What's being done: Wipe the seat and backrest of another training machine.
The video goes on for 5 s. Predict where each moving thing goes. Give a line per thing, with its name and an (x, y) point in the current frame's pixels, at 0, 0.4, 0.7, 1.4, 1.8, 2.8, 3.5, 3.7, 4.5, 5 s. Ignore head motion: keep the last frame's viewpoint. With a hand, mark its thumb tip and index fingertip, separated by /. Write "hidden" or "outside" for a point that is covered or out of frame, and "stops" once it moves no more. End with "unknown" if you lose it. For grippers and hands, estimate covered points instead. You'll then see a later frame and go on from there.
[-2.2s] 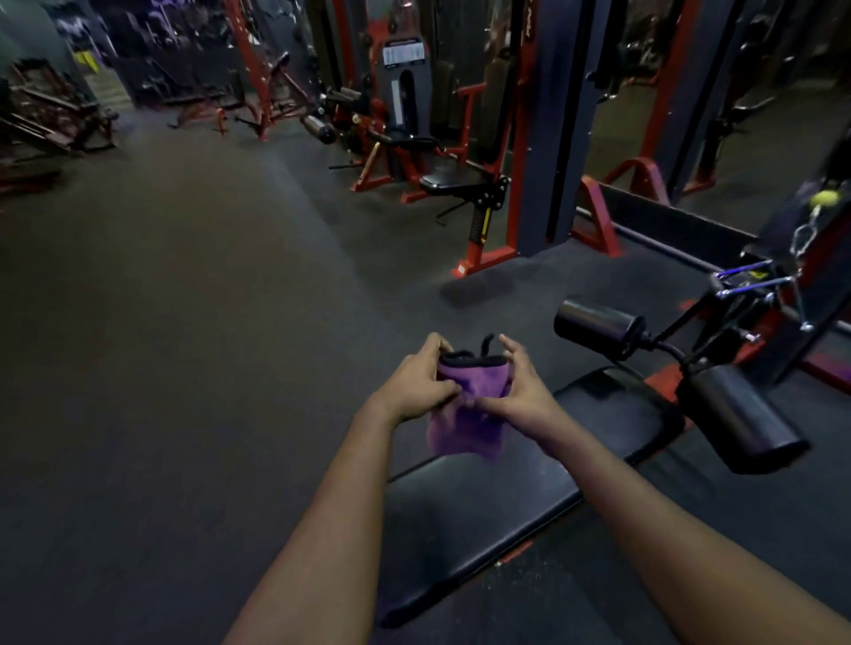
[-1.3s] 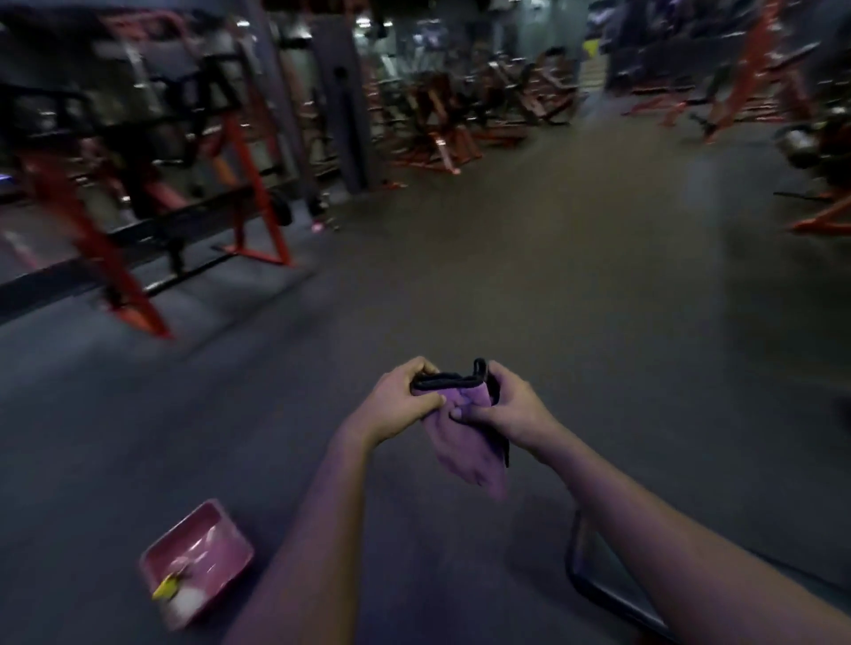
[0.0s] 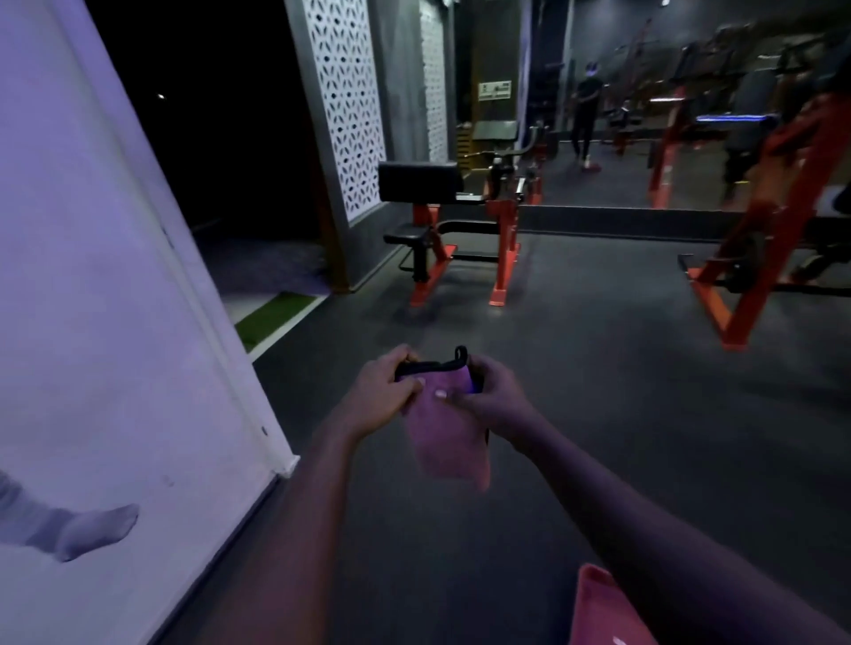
pink-purple microfiber cloth: (447, 422) (388, 298) (379, 249) (380, 200) (376, 192) (396, 221) (405, 231) stops
left hand: (414, 384)/(418, 377) (368, 277)/(369, 273) (366, 229)/(367, 227) (375, 200)/(376, 195) (375, 187)/(374, 189) (394, 218)/(393, 216) (413, 232)/(419, 230) stops
right hand: (438, 395)/(449, 373) (381, 281)/(390, 272) (376, 235)/(382, 227) (380, 183)/(383, 183) (384, 182)/(390, 187) (406, 225)/(409, 222) (420, 240)/(420, 237) stops

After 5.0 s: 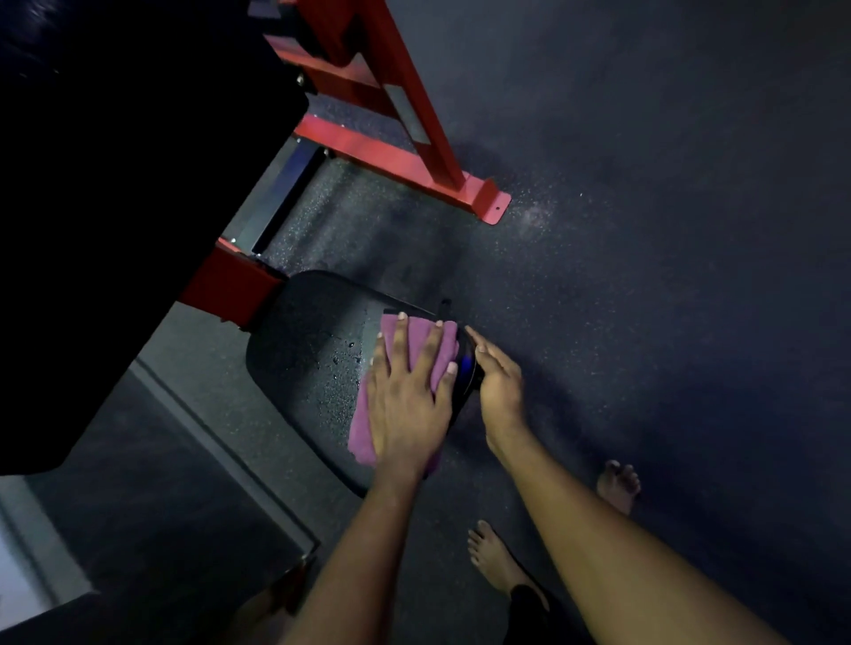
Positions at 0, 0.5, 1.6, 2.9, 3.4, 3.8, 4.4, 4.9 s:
pink-purple microfiber cloth: (404, 386) (414, 378) (366, 348) (350, 387) (343, 360) (330, 340) (328, 321) (325, 366)
left hand: (446, 366)/(430, 325) (459, 351)/(442, 316) (398, 309)/(378, 287) (383, 355)/(364, 326) (366, 319)/(338, 304) (342, 296)/(314, 290) (364, 279)/(356, 272) (339, 325)/(304, 315)
right hand: (476, 351)/(464, 331) (479, 358)/(467, 335) (465, 329)/(459, 328) (447, 322)/(453, 324) (408, 304)/(419, 317) stops

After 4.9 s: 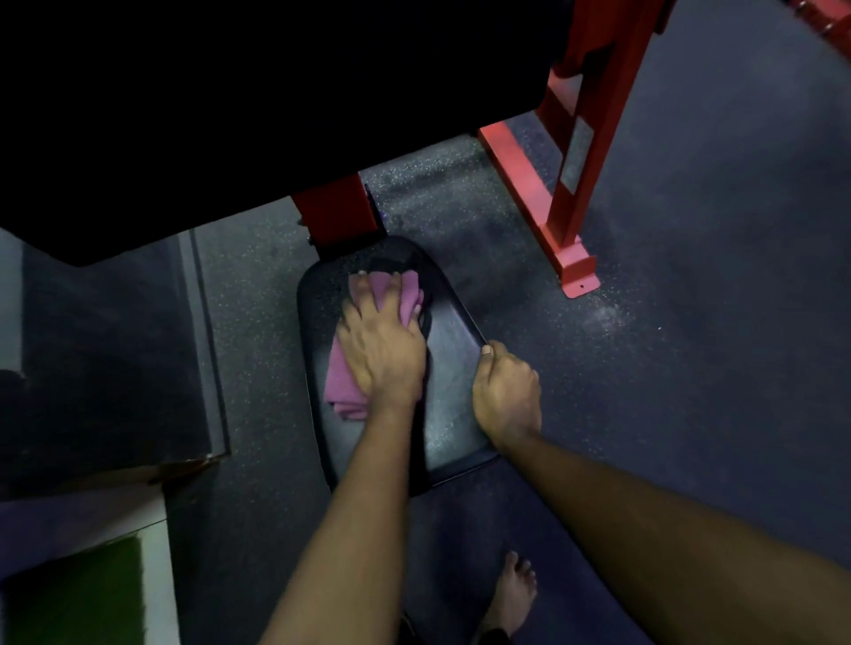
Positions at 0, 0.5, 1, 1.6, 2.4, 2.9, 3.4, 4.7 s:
pink-purple microfiber cloth: (374, 343) (361, 407) (327, 421) (350, 415) (431, 431) (347, 416) (342, 394) (374, 374)
left hand: (412, 317)/(387, 285) (388, 364)/(350, 336) (334, 371)/(290, 362) (378, 367)/(333, 345) (476, 400)/(459, 358) (373, 370)/(338, 347) (368, 345)/(333, 322) (296, 431)/(315, 431)
right hand: (490, 348)/(484, 363) (485, 352)/(488, 332) (464, 376)/(457, 342) (474, 369)/(468, 334) (503, 376)/(484, 386) (511, 378)/(510, 398) (520, 364)/(514, 388) (336, 379)/(332, 328)

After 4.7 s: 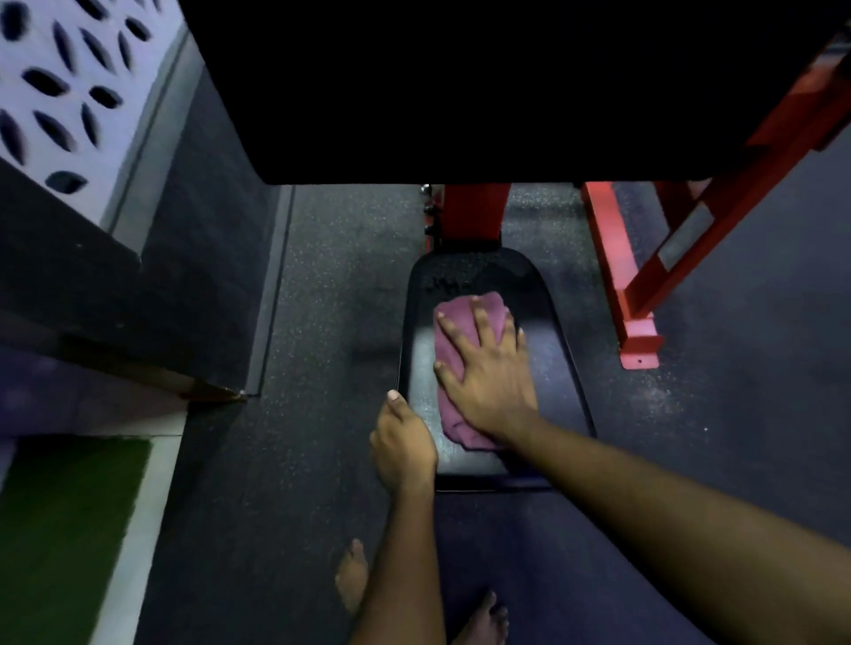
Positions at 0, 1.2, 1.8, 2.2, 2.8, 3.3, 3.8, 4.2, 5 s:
pink-purple microfiber cloth: (473, 367) (435, 360) (493, 352) (554, 359) (517, 299) (512, 311) (510, 341) (432, 343) (519, 427)
left hand: (389, 392)/(394, 400) (375, 402)/(381, 409) (382, 416)/(390, 432) (383, 416)/(394, 432) (376, 417)/(396, 433) (376, 416)/(396, 429) (375, 416)/(396, 427) (375, 416)/(390, 427) (384, 410)/(391, 421)
right hand: (439, 358)/(447, 313) (427, 377)/(401, 349) (472, 348)/(452, 316) (540, 356)/(517, 319) (503, 274)/(503, 251) (501, 305)/(487, 273) (503, 339)/(478, 307) (418, 340)/(395, 325) (517, 441)/(481, 406)

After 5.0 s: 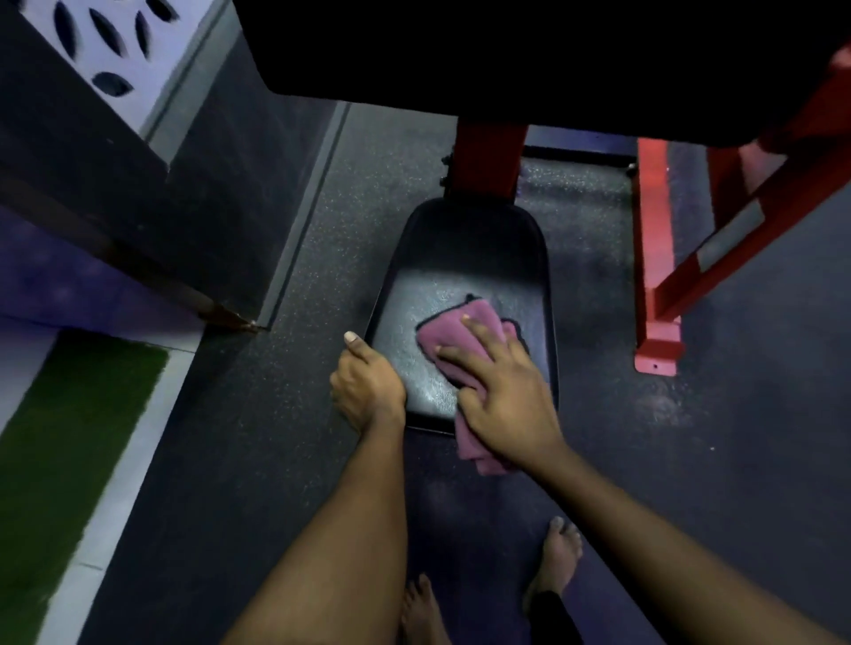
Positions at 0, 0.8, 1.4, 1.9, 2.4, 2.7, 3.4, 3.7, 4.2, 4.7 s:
pink-purple microfiber cloth: (473, 372) (541, 380) (532, 320) (507, 254) (430, 234) (419, 248) (406, 294) (384, 375) (362, 388) (392, 412)
left hand: (346, 332)/(357, 350) (358, 333)/(365, 353) (359, 328)/(364, 345) (356, 327)/(366, 342) (349, 331)/(356, 343) (341, 334)/(352, 347) (337, 340)/(343, 338) (266, 410)/(293, 400) (243, 423)/(282, 412) (273, 411)/(303, 407)
right hand: (468, 385)/(441, 346) (557, 333)/(555, 329) (547, 276)/(565, 276) (516, 203)/(521, 204) (396, 206)/(392, 202) (382, 236)/(394, 246) (362, 277)/(377, 277) (328, 352)/(355, 349) (334, 418)/(328, 379) (386, 444)/(343, 403)

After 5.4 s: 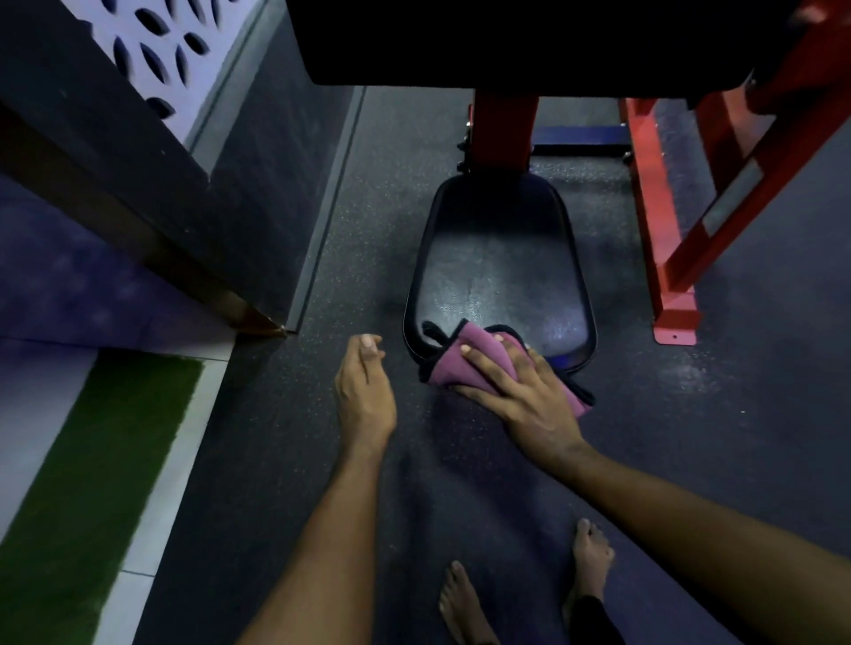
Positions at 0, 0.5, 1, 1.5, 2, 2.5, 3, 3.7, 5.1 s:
pink-purple microfiber cloth: (497, 370) (592, 344) (555, 349) (547, 357) (565, 342) (542, 241) (494, 244) (551, 338) hidden
left hand: (363, 337)/(383, 340) (394, 310)/(404, 308) (420, 311)/(412, 309) (415, 288)/(390, 291) (413, 283)/(412, 296) (409, 283)/(408, 292) (376, 293)/(411, 304) (354, 250)/(391, 293) unknown
right hand: (495, 392)/(460, 370) (569, 361)/(600, 312) (538, 334)/(590, 330) (580, 322)/(617, 325) (564, 316)/(609, 297) (511, 222)/(521, 200) (471, 239)/(468, 211) (546, 359)/(520, 310) unknown

